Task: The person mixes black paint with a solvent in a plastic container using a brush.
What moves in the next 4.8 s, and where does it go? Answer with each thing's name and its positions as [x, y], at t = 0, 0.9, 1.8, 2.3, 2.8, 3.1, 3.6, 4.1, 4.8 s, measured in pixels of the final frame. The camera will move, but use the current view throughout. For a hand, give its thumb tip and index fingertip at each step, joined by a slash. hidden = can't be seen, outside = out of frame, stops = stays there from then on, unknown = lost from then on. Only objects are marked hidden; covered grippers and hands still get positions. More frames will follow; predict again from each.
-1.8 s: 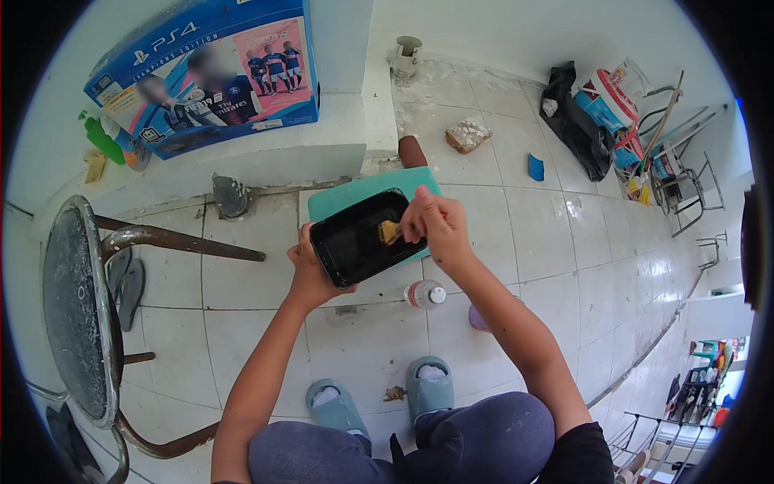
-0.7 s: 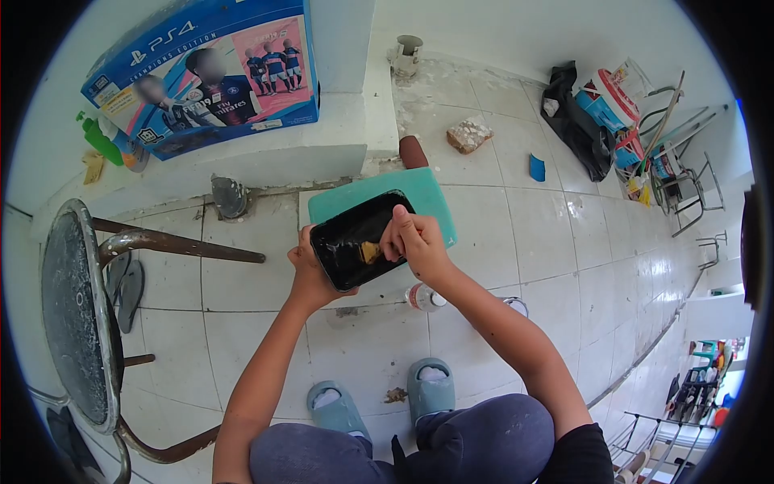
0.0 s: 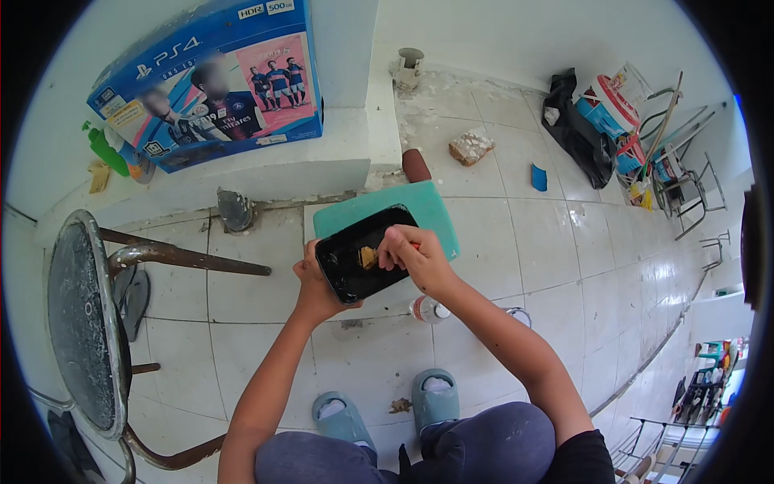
paintbrush with red-tipped wooden handle: [379, 254] [415, 215] [385, 218] [383, 235] [366, 243] [357, 249] [371, 213] [363, 237] [378, 208]
right hand: [393, 224]/[397, 258] [399, 212]/[408, 209] [372, 228]/[372, 216] [383, 248]/[383, 243] [372, 251]/[376, 245] [365, 258]/[367, 251] [360, 213]/[369, 212] [356, 235]/[360, 227] [359, 191]/[369, 195]

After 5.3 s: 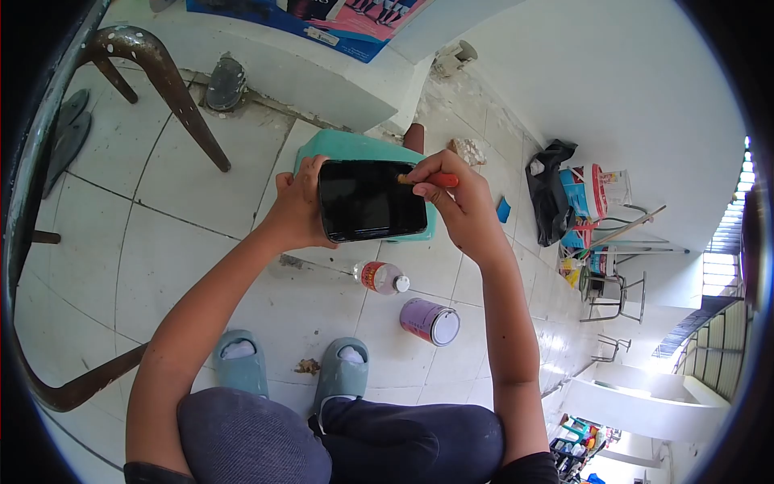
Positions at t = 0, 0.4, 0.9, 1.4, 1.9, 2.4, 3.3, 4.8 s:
paintbrush with red-tipped wooden handle: [427, 179] [396, 185] [399, 183] [410, 182] [448, 186] [433, 192] [431, 226] [350, 237]
right hand: [416, 185]/[420, 180] [392, 192]/[395, 184] [396, 193]/[399, 183] [407, 190]/[413, 181] [449, 178]/[450, 178] [438, 180]/[444, 173] [424, 217]/[437, 220] [342, 275]/[345, 274]

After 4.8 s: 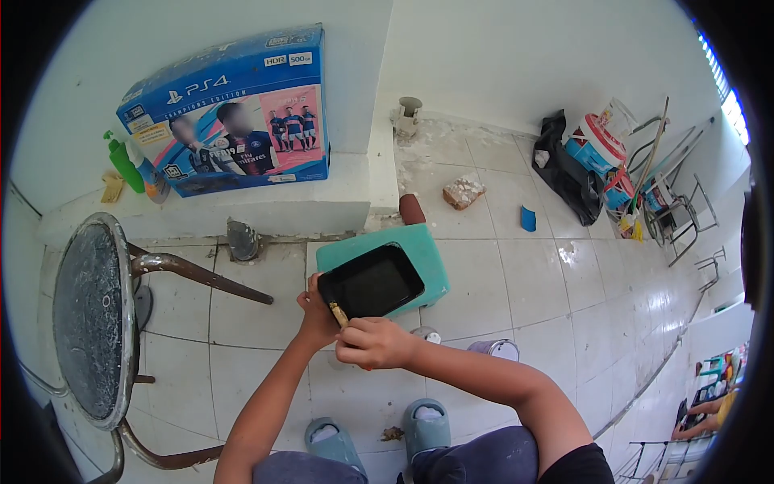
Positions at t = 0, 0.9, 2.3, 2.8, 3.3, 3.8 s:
paintbrush with red-tipped wooden handle: [345, 324] [369, 276] [395, 255] [384, 263] [379, 267] [418, 228]
left hand: [355, 322]/[333, 274] [357, 329]/[329, 277] [358, 333]/[334, 273] [367, 334]/[333, 274] stops
right hand: [352, 352]/[348, 351] [354, 267]/[372, 266] [372, 239]/[401, 244] [358, 260]/[386, 255] [356, 263]/[381, 260] [400, 202]/[427, 217]

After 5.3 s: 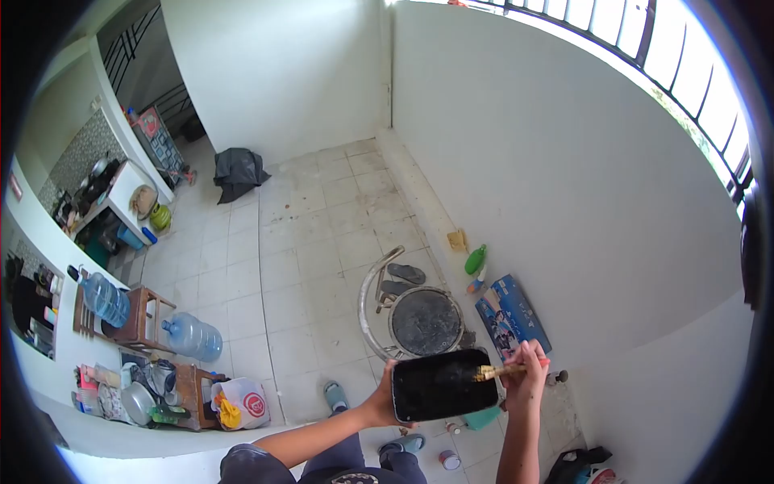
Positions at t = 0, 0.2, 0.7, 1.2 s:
black rectangular plastic container: [444, 386] [375, 351] [236, 248] [192, 186]
paintbrush with red-tipped wooden handle: [509, 369] [432, 321] [253, 204] [200, 135]
left hand: [418, 426]/[413, 364] [357, 395]/[352, 339] [227, 291]/[221, 242] [185, 206]/[180, 187]
right hand: [529, 339]/[526, 356] [451, 289]/[452, 309] [262, 177]/[265, 192] [205, 122]/[208, 127]

